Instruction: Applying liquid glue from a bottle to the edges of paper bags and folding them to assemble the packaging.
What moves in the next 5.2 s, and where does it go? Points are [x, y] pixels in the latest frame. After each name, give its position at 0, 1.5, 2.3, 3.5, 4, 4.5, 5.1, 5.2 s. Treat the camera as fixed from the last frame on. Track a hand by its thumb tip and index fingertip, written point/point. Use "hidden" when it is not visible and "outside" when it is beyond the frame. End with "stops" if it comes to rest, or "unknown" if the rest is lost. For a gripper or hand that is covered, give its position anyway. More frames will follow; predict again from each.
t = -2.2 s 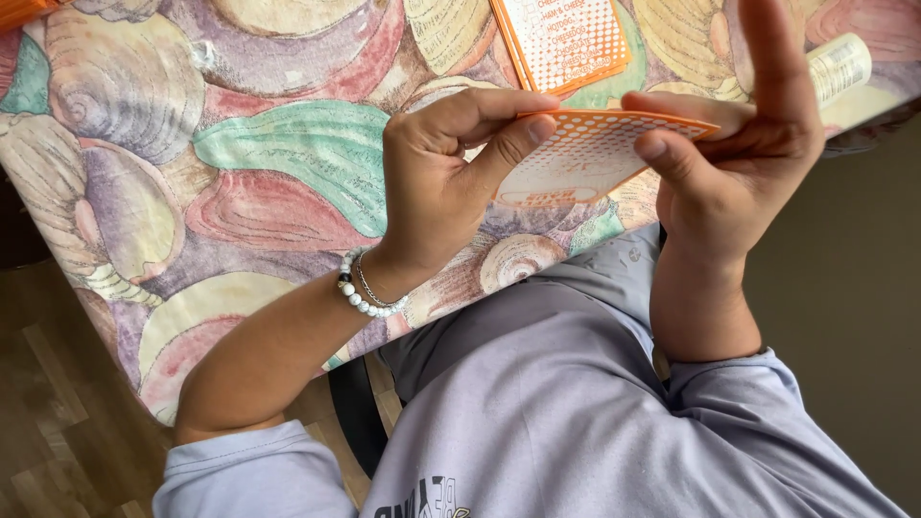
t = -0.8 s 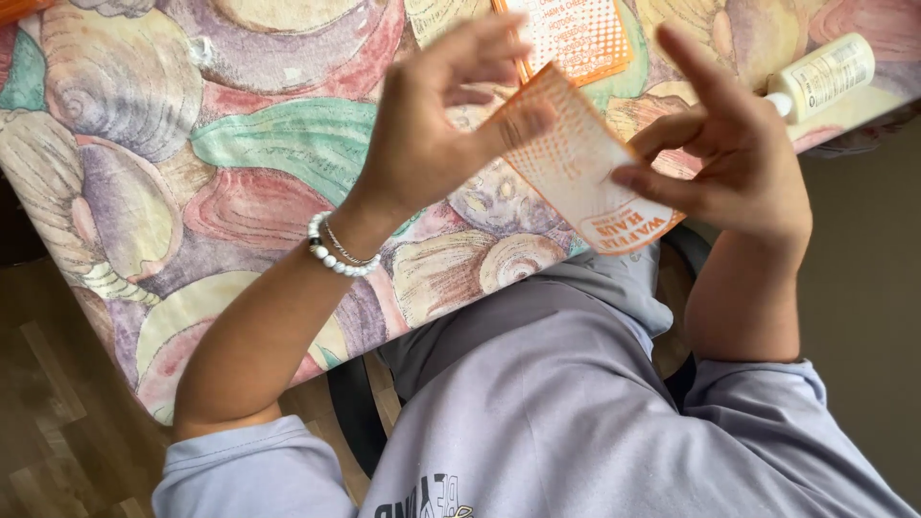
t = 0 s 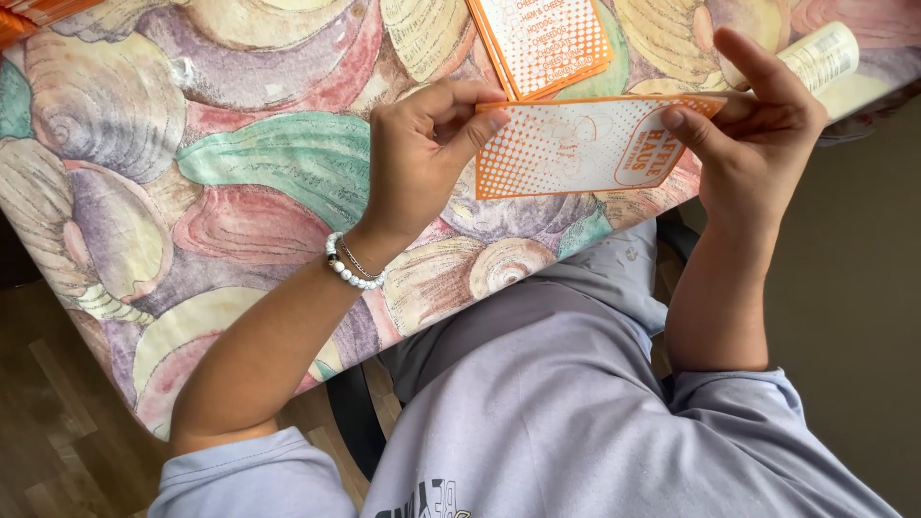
orange and white Waffle Haus paper bag: [587, 147] [594, 165] [693, 120] hidden hidden hidden hidden hidden
orange and white Waffle Haus paper bag: [538, 32] [538, 32] [538, 32] [535, 13] [464, 54] [494, 89] [527, 77] [527, 86]
left hand: [505, 116]/[502, 101] [533, 205]/[548, 150] [580, 258]/[590, 200] [525, 155]/[523, 86] [379, 60]/[398, 43] [525, 191]/[517, 119] [512, 202]/[497, 194] [537, 243]/[505, 188]
right hand: [665, 113]/[727, 35] [608, 127]/[583, 118] [757, 136]/[840, 69] [560, 77]/[599, 29] [556, 95]/[553, 72] [579, 117]/[599, 82] [648, 75]/[671, 68] [726, 52]/[803, 22]

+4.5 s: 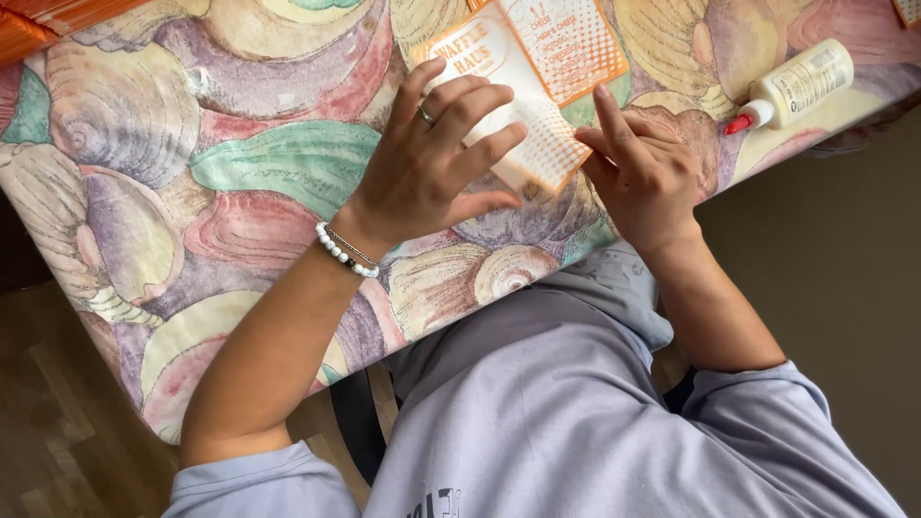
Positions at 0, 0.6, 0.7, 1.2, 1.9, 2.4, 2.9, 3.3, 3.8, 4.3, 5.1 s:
orange and white Waffle Haus paper bag: [501, 104] [532, 92] [533, 100] [549, 102] [545, 103] [541, 108] [542, 109] [540, 110] [542, 108] [546, 106] [520, 147]
glue bottle with red nozzle: [797, 85] [797, 85] [797, 85] [777, 59] [628, 193] [650, 165] [660, 162] [638, 181] [683, 154] [676, 166] [785, 150]
left hand: [528, 200]/[521, 132] [515, 211]/[501, 203] [540, 251]/[508, 197] [546, 182]/[579, 134] [524, 216]/[559, 158] [521, 213]/[559, 158] [520, 213]/[560, 155] [518, 214]/[560, 156] [519, 212]/[561, 154] [520, 212]/[560, 154] [532, 199]/[558, 151]
right hand: [580, 129]/[600, 96] [647, 90]/[669, 84] [722, 69]/[795, 42] [747, 85]/[748, 77] [581, 195]/[608, 174] [608, 155]/[629, 160] [622, 156]/[701, 163] [600, 175]/[682, 180] [654, 141]/[726, 143] [646, 146]/[675, 140] [810, 137]/[762, 129]

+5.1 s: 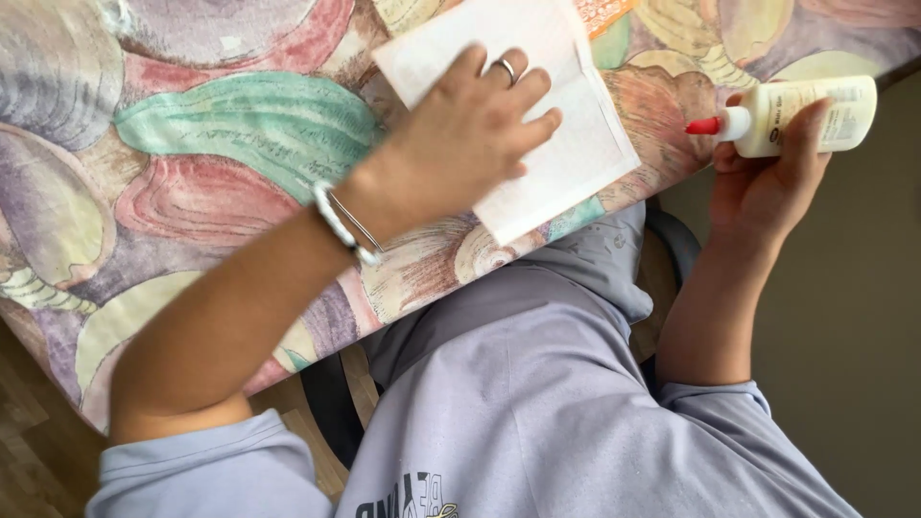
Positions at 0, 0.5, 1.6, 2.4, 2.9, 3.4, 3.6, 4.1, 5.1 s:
orange and white Waffle Haus paper bag: [511, 108] [532, 99] [527, 107] [523, 106] [529, 106] [530, 107] [530, 105] [534, 108] [528, 113]
glue bottle with red nozzle: [794, 118] [680, 187] [641, 196] [721, 148] [739, 133] [766, 122] [802, 95] [819, 57] [775, 136]
left hand: [520, 169]/[550, 114] [545, 160]/[558, 139] [533, 227]/[562, 144] [534, 227]/[563, 141] [536, 226]/[566, 142] [538, 227]/[568, 143] [538, 224]/[567, 141] [521, 177]/[552, 173] [513, 179]/[547, 173]
right hand: [823, 104]/[768, 95] [627, 180]/[649, 164] [611, 197]/[632, 182] [696, 132]/[746, 119] [707, 125]/[782, 112] [731, 109]/[798, 112] [771, 76]/[769, 80] [809, 8]/outside [743, 111]/[799, 84]

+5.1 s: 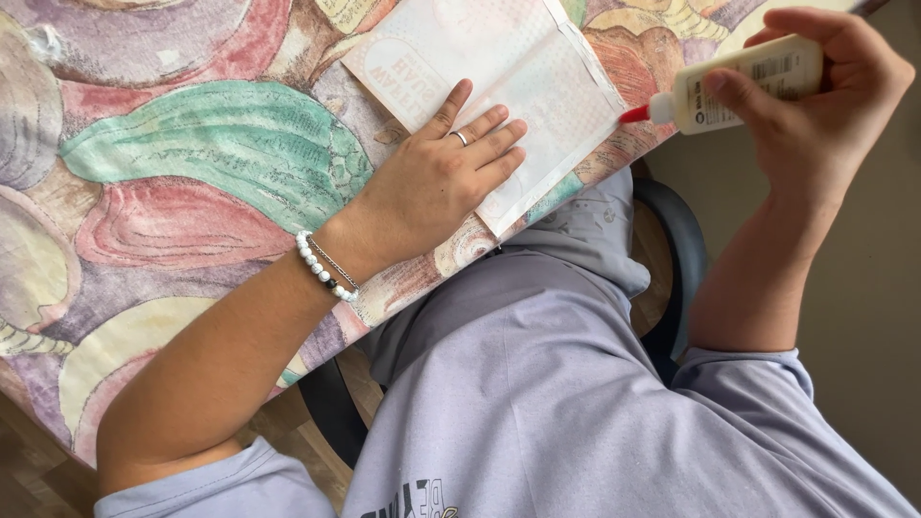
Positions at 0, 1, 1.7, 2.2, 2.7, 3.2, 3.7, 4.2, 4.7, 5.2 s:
orange and white Waffle Haus paper bag: [489, 95] [510, 101] [545, 187] [557, 180] [560, 123] [575, 123] [585, 147] [560, 111] [528, 126] [553, 111]
glue bottle with red nozzle: [740, 86] [753, 19] stops
left hand: [483, 165]/[518, 154] [498, 191]/[526, 188] [454, 51]/[482, 123] [515, 150]/[529, 151] [485, 145]/[491, 123] [524, 134]/[520, 92] [514, 134]/[525, 113] [478, 121]/[488, 90] [466, 92]/[456, 8] [463, 68]/[456, 69]
right hand: [711, 66]/[766, 30] [533, 49]/[563, 10] [591, 142]/[569, 141] [651, 144]/outside [604, 102]/outside [618, 114]/outside [669, 94]/[663, 56] [661, 98]/[654, 51] [593, 142]/outside [647, 88]/outside

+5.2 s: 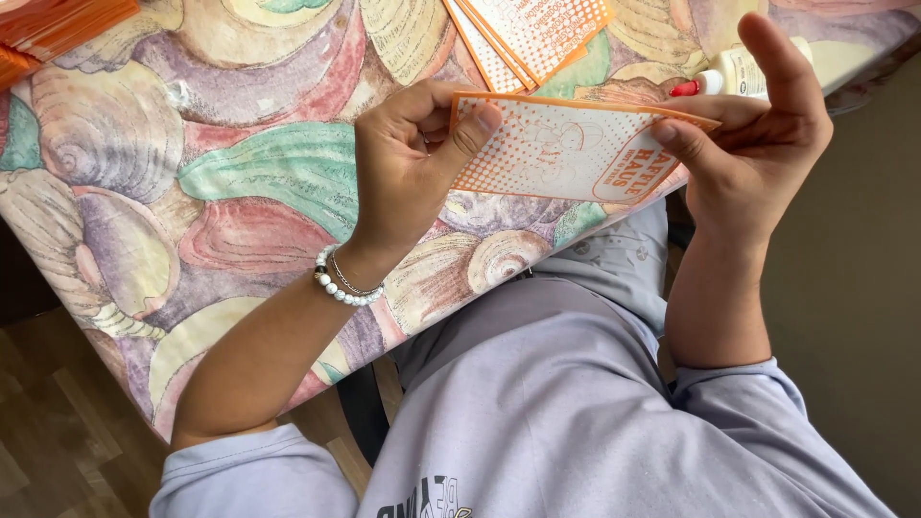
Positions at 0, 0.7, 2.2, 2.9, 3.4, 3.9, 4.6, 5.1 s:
orange and white Waffle Haus paper bag: [573, 147] [585, 158] [595, 157] [650, 132] hidden hidden hidden hidden
orange and white Waffle Haus paper bag: [544, 23] [544, 23] [544, 23] [544, 23] [544, 23] [544, 23] [496, 16] [483, 33]
left hand: [494, 112]/[490, 112] [498, 150]/[493, 102] [538, 269]/[530, 200] [544, 283]/[555, 239] [525, 261]/[538, 218] [526, 257]/[540, 210] [509, 152]/[517, 93] [485, 83]/[490, 37]
right hand: [661, 128]/[759, 29] [594, 88]/[587, 54] [659, 142]/[683, 99] [685, 165]/[734, 115] unknown

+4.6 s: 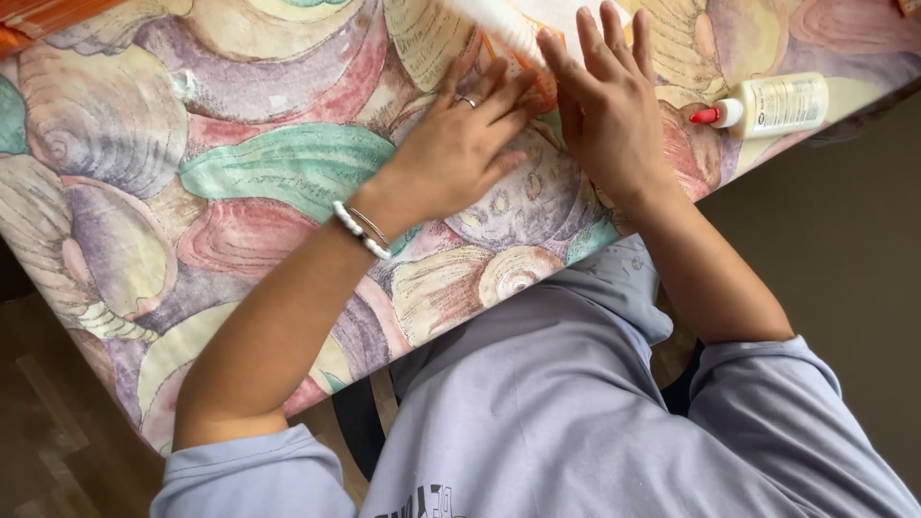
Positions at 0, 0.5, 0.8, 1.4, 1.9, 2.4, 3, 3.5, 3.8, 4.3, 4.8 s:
orange and white Waffle Haus paper bag: [530, 26] [528, 50] [513, 79] [519, 90] [554, 126] [541, 134] [535, 135] [535, 136] [533, 135] [537, 136] [539, 131]
glue bottle with red nozzle: [770, 107] [770, 107] [770, 107] [766, 103] [874, 106] [597, 222] [620, 211] [628, 204] [614, 213] [659, 192] [691, 173]
left hand: [525, 162]/[536, 102] [516, 95]/[523, 48] [492, 134]/[518, 79] [507, 185]/[532, 129] [538, 211]/[570, 164] [518, 226]/[556, 183] [517, 222]/[554, 182] [519, 222]/[557, 179] stops
right hand: [568, 71]/[544, 36] [576, 145]/[578, 54] [573, 164]/[547, 109] [787, 129]/[778, 71] [899, 104]/[843, 111] [553, 224]/[587, 221] [587, 204]/[651, 202] [597, 196]/[657, 195] [583, 202]/[641, 204] [633, 177]/[685, 182] [669, 160]/[723, 174]

